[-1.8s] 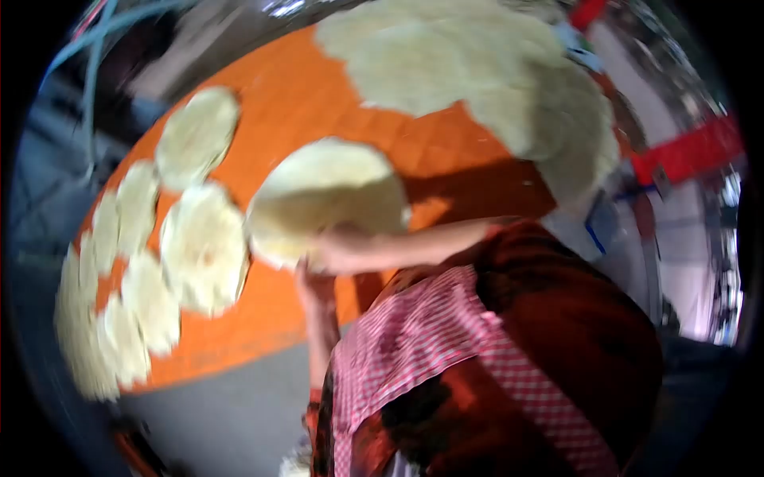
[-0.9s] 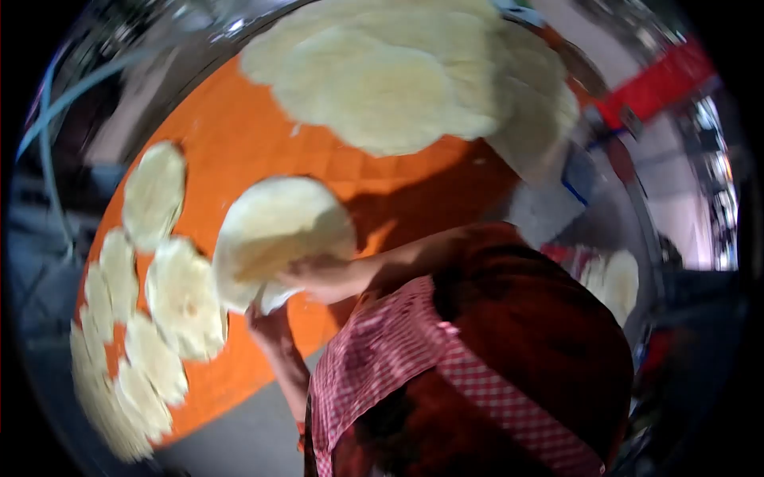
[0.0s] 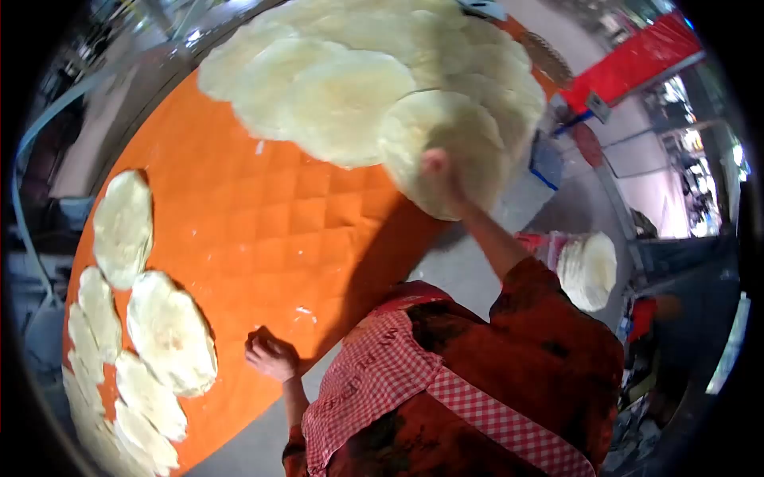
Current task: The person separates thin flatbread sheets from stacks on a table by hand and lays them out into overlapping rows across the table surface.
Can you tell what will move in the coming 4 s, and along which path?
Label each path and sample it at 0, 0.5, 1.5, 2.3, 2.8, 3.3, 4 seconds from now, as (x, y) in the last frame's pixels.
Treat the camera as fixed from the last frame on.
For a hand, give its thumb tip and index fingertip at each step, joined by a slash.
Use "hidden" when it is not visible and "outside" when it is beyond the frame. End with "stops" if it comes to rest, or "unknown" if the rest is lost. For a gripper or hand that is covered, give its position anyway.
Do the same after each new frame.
round pale flatbread sheet: (123, 227) (123, 227) (97, 243) (192, 358) (200, 365) (217, 351) (349, 221)
round pale flatbread sheet: hidden hidden hidden hidden hidden (228, 268) (235, 329)
left hand: (267, 342)/(257, 337) (268, 344)/(252, 339) (238, 376)/(235, 372) (184, 387)/(193, 366) (191, 404)/(199, 382) (212, 384)/(214, 371) (207, 389)/(211, 377)
right hand: (429, 162)/(427, 162) (191, 321)/(197, 317) (86, 207)/(87, 197) (204, 394)/(190, 372) (199, 391)/(199, 379) (201, 350)/(202, 346) (402, 189)/(410, 180)

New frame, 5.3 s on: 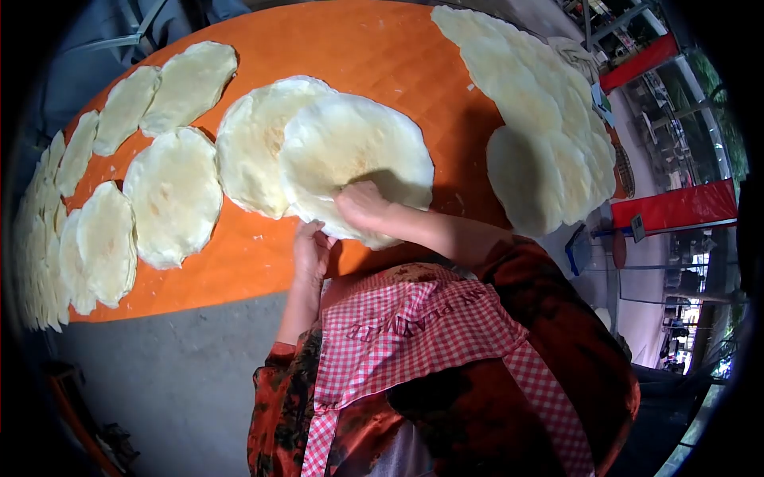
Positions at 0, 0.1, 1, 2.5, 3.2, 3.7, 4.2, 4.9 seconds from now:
round pale flatbread sheet: (356, 167) (359, 169) (430, 118) (498, 108) stops
round pale flatbread sheet: hidden hidden (355, 176) (452, 56) (455, 63) stops
round pale flatbread sheet: (269, 143) (269, 143) (269, 143) (269, 143) (286, 142) (246, 104) (327, 161) (328, 159)
left hand: (319, 222)/(319, 206) (321, 220)/(319, 205) (320, 211)/(321, 204) (360, 206)/(358, 203) (355, 213)/(351, 208) (241, 174)/(268, 153) (259, 179)/(288, 159) (261, 175)/(292, 157)
right hand: (348, 208)/(343, 201) (350, 213)/(346, 203) (460, 102)/(455, 98) (505, 55)/(508, 55) (328, 114)/(326, 108) (354, 82)/(327, 78) (304, 227)/(298, 176) (311, 206)/(311, 171)

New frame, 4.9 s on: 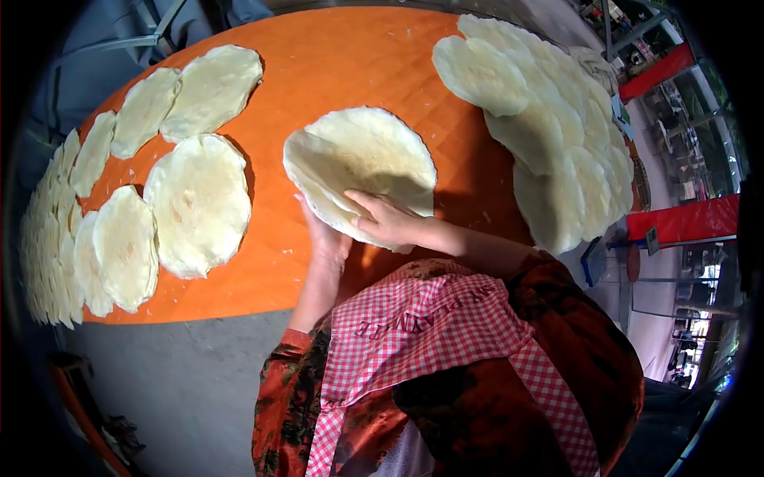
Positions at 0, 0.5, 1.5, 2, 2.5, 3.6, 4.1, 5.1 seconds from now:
round pale flatbread sheet: (361, 175) (367, 168) (451, 36) (444, 29) stops
round pale flatbread sheet: hidden hidden (319, 203) (326, 196) (338, 180) (409, 113) (401, 10) (382, 22)
round pale flatbread sheet: hidden hidden hidden hidden hidden (283, 207) (286, 208) (348, 86)
left hand: (297, 194)/(327, 175) (336, 197)/(336, 188) (279, 263)/(292, 242) (284, 229)/(297, 214) (305, 202)/(302, 188) (252, 253)/(241, 239) (250, 264)/(256, 252) (272, 230)/(274, 228)
right hand: (350, 228)/(348, 191) (354, 198)/(355, 184) (485, 16)/(484, 15) (402, 126)/(397, 120) (326, 211)/(316, 184) (468, 87)/(461, 81) outside (401, 60)/(391, 56)

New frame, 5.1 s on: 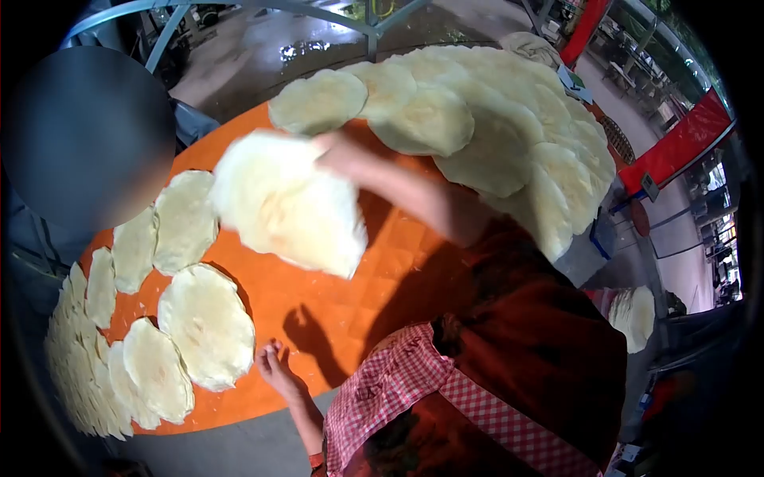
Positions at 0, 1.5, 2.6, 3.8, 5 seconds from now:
round pale flatbread sheet: (290, 200) (367, 134) stops
round pale flatbread sheet: (186, 221) (191, 276) (251, 351) (433, 165) (433, 173)
round pale flatbread sheet: hidden hidden hidden (271, 349) (243, 367)
left hand: (270, 348)/(271, 346) (229, 352)/(240, 332) (237, 397)/(246, 371) (251, 416)/(251, 396) (256, 390)/(249, 381)
right hand: (319, 168)/(309, 167) (181, 319)/(172, 316) (274, 402)/(259, 373) (473, 166)/(485, 159) (253, 389)/(255, 382)

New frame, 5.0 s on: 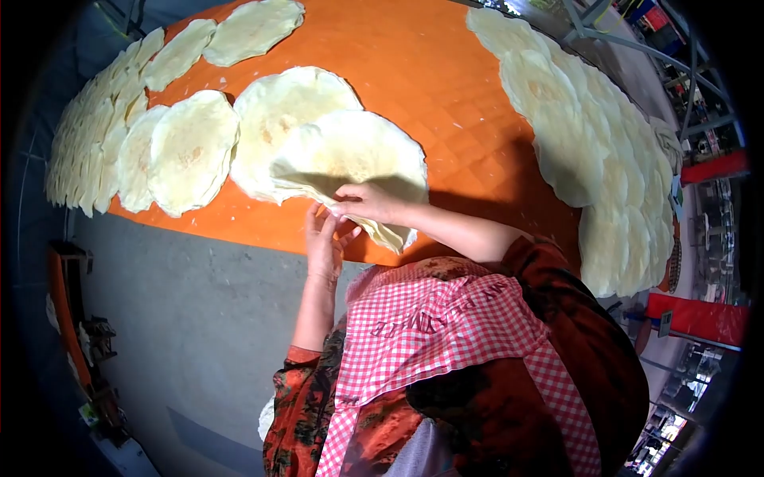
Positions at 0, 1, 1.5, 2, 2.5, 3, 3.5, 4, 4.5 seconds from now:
round pale flatbread sheet: (352, 176) (343, 197) (474, 181) (563, 219) (568, 235) stops
round pale flatbread sheet: hidden (376, 148) (316, 201) (327, 200) (339, 148) (312, 160) (471, 83) (491, 212) (485, 206)
left hand: (334, 213)/(324, 201) (311, 220)/(311, 216) (258, 231)/(263, 227) (283, 231)/(284, 218) (271, 126)/(274, 115) (280, 199)/(276, 183) (272, 183)/(276, 177) (293, 219)/(294, 217) (289, 212)/(292, 211)
right hand: (336, 209)/(335, 205) (358, 181)/(357, 183) (528, 191)/(523, 185) (622, 200)/(620, 192) (499, 177)/(500, 166) (334, 203)/(332, 179) (510, 79)/(506, 71) (534, 222)/(540, 217) (462, 148)/(464, 146)

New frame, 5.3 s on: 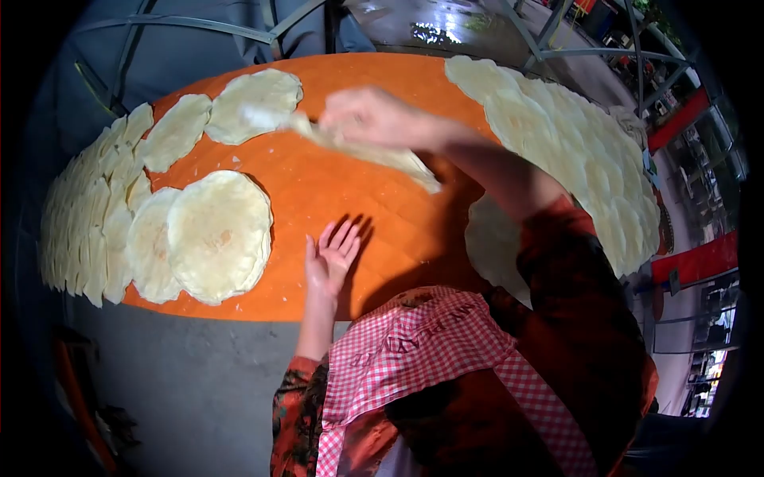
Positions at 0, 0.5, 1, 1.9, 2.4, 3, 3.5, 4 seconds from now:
round pale flatbread sheet: (358, 145) (365, 217) (371, 216) (437, 168) (511, 184) (511, 184) (511, 184) hidden
round pale flatbread sheet: hidden hidden hidden (335, 225) (359, 229) (436, 107) (470, 111) (470, 111)
left hand: (310, 235)/(332, 225) (313, 233)/(337, 218) (329, 230)/(348, 220) (296, 251)/(293, 244) (320, 245)/(308, 236) (329, 201)/(326, 198) (336, 220)/(323, 209) (330, 221)/(317, 217)
right hand: (345, 137)/(333, 134) (359, 252)/(356, 224) (345, 234)/(340, 223) (497, 146)/(495, 145) (470, 191)/(464, 178) (499, 80)/(493, 69) (401, 133)/(400, 133) (269, 109)/(275, 108)

